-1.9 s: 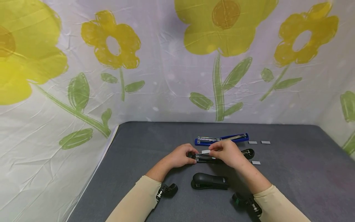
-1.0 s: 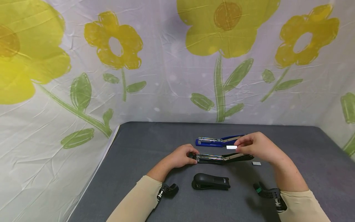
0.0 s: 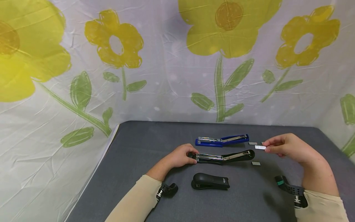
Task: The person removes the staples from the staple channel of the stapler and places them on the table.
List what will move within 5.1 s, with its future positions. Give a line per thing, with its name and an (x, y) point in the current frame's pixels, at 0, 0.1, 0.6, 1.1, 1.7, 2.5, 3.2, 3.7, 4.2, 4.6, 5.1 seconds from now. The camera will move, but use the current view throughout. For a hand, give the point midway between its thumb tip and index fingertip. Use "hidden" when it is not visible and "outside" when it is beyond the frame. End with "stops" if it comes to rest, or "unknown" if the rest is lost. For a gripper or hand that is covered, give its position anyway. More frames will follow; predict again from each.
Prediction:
silver staple strip: (260, 147) (263, 149) (269, 159) (270, 164) stops
black stapler: (210, 181) (210, 181) (210, 181) (210, 181) (210, 181) (210, 181) (203, 179) (205, 179) (216, 184) (222, 184) (225, 184)
left hand: (195, 158) (195, 158) (195, 158) (195, 158) (195, 158) (186, 154) (191, 186) stops
right hand: (259, 148) (262, 149) (269, 159) (271, 163) (267, 151) (206, 166) (195, 179) (197, 178) (213, 172) (223, 171) (239, 175)

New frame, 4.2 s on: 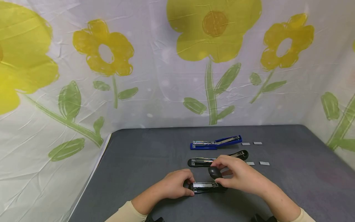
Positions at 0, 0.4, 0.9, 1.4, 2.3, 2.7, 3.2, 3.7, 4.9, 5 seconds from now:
black stapler: (214, 186) (219, 186) (222, 186) stops
silver staple strip: (207, 185) (207, 185) (207, 185) (207, 185) (207, 185) (206, 184) (206, 184) (211, 182) (252, 169) (256, 169)
right hand: (210, 174) (219, 173) (235, 176) (243, 180) (208, 190) (207, 185) (204, 183) (210, 182) (251, 170) (255, 171)

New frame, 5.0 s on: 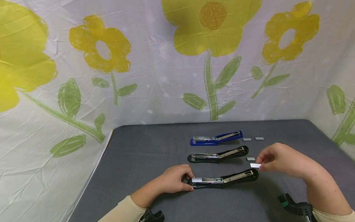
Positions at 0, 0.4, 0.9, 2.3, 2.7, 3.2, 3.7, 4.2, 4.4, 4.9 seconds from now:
silver staple strip: (255, 165) (262, 168) (258, 180) stops
silver staple strip: (197, 180) (197, 180) (197, 180) (197, 180) (197, 180) (197, 180) (197, 180) (196, 179) (197, 178) (222, 169)
right hand: (254, 167) (261, 169) (260, 179) (231, 159) (205, 171) (199, 181) (197, 184) (192, 177) (195, 176) (220, 170)

